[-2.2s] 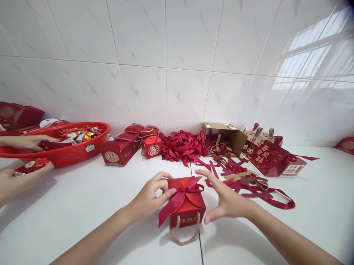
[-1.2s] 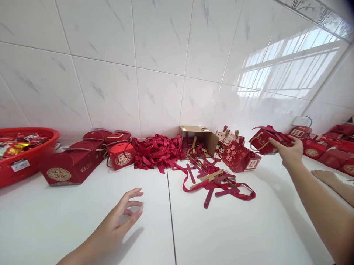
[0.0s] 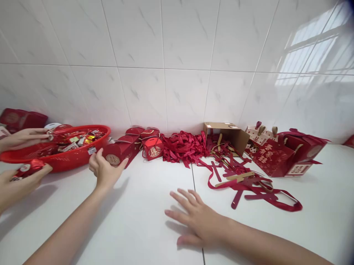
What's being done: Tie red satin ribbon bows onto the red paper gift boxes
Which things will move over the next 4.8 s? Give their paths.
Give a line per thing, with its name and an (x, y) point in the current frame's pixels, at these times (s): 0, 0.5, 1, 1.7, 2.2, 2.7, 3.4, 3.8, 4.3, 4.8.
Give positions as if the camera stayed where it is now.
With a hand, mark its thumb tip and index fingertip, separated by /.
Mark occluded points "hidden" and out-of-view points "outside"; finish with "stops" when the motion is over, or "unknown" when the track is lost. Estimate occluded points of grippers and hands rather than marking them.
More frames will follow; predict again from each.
red gift box with petal flaps: (118, 153) (118, 157) (173, 187) (179, 191) (180, 191) (179, 190) (179, 193) (179, 196) (179, 195) (178, 192)
red satin ribbon: hidden hidden hidden (198, 159) (216, 165) (264, 180) (218, 200) (217, 200) stops
left hand: (129, 158)/(105, 150) (126, 164)/(108, 157) (164, 199)/(160, 168) (169, 207)/(169, 172) (168, 208)/(163, 170) (168, 178)/(170, 165) (178, 189)/(184, 175) (178, 192)/(187, 177) (186, 175)/(187, 181) (183, 168)/(183, 173)
right hand: (182, 243)/(168, 211) (180, 248)/(169, 217) (193, 179)/(189, 168) (194, 155)/(195, 154) unknown

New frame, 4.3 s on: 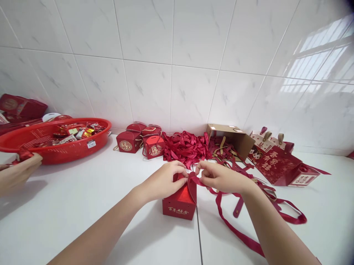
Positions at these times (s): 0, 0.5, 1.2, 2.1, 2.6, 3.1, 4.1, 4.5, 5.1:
red gift box with petal flaps: (180, 199) (179, 195) (182, 194) (188, 201) (188, 201) (185, 203) stops
red satin ribbon: (219, 205) (218, 207) (242, 171) (200, 198) (196, 194) (190, 182) (177, 190) (185, 188) (188, 184)
left hand: (189, 178)/(189, 183) (187, 170)/(186, 175) (175, 183)/(173, 171) (176, 182)/(178, 167) (175, 170)/(168, 177) unknown
right hand: (203, 181)/(198, 177) (195, 178)/(189, 165) (295, 142)/(288, 142) (189, 180)/(195, 184) (187, 178)/(192, 185) (205, 179)/(217, 187) (206, 194)/(207, 203) (213, 201)/(219, 205) (208, 198)/(206, 184)

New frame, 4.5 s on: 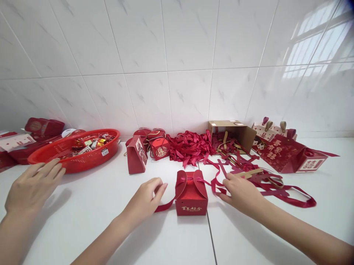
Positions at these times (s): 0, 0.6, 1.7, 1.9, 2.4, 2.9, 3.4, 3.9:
red gift box with petal flaps: (191, 195) (191, 195) (191, 195) (191, 195) (191, 195) (190, 201) (190, 207) (190, 207)
red satin ribbon: (190, 180) (193, 177) (207, 167) (208, 160) (204, 158) (206, 153) (190, 135) (190, 148)
left hand: (170, 184)/(160, 196) (170, 192)/(170, 184) (167, 145)/(161, 142) (173, 137)/(167, 141) (173, 120)/(174, 129) (173, 115)/(174, 124) (188, 131)/(186, 144) (197, 152)/(191, 160)
right hand: (218, 191)/(224, 194) (212, 188)/(210, 177) (224, 142)/(224, 141) (220, 132)/(218, 131) (212, 124)/(212, 123) (217, 114)/(220, 119) (198, 130)/(200, 132) (194, 147)/(188, 154)

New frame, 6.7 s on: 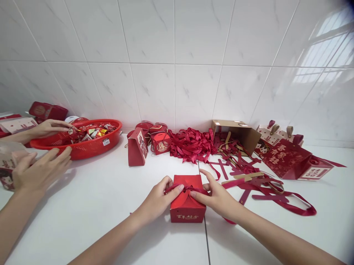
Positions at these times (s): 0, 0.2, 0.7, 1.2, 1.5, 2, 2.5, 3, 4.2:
red gift box with petal flaps: (188, 200) (188, 200) (188, 200) (189, 202) (189, 203) (187, 204) (185, 201) (193, 207) (191, 205)
red satin ribbon: (188, 189) (187, 189) (189, 190) (190, 185) (189, 182) (190, 185) (186, 187) (189, 191) (191, 192)
left hand: (182, 184)/(171, 191) (170, 177)/(166, 185) (172, 200)/(168, 207) (182, 186)/(190, 190) (182, 187)/(190, 188) (185, 188)/(194, 193) (171, 187)/(176, 190) (182, 194)/(177, 197) (171, 189)/(166, 196)
right hand: (193, 190)/(199, 170) (199, 193)/(206, 175) (212, 187)/(217, 200) (191, 185)/(188, 190) (192, 188)/(192, 191) (198, 194)/(202, 193) (202, 191)/(203, 193) (202, 174)/(204, 178) (213, 191)/(218, 197)

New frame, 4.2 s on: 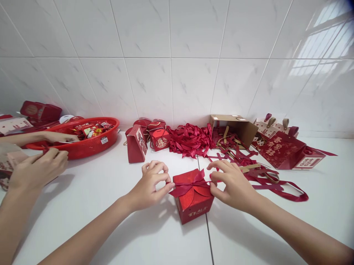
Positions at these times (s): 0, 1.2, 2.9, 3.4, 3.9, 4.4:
red gift box with petal flaps: (192, 197) (195, 198) (334, 133) stops
red satin ribbon: (192, 185) (196, 185) (341, 120) stops
tapered red gift box with cartoon couple: (137, 144) (137, 144) (137, 144) (136, 142) (137, 140) (193, 155)
left hand: (172, 184)/(168, 190) (192, 186)/(193, 189) (176, 167)/(173, 161) (158, 153)/(135, 143) (133, 131)/(115, 122) (187, 141)/(157, 105)
right hand: (213, 183)/(217, 189) (208, 174)/(214, 181) (332, 125)/outside (225, 137)/(245, 116) (230, 119)/(249, 99) (217, 126)/(225, 101)

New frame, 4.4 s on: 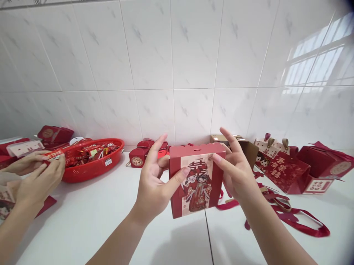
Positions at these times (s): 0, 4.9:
tapered red gift box with cartoon couple: (195, 180) (152, 177)
left hand: (188, 168)/(162, 135) (157, 147)/(148, 152)
right hand: (214, 154)/(220, 129) (218, 152)/(219, 150)

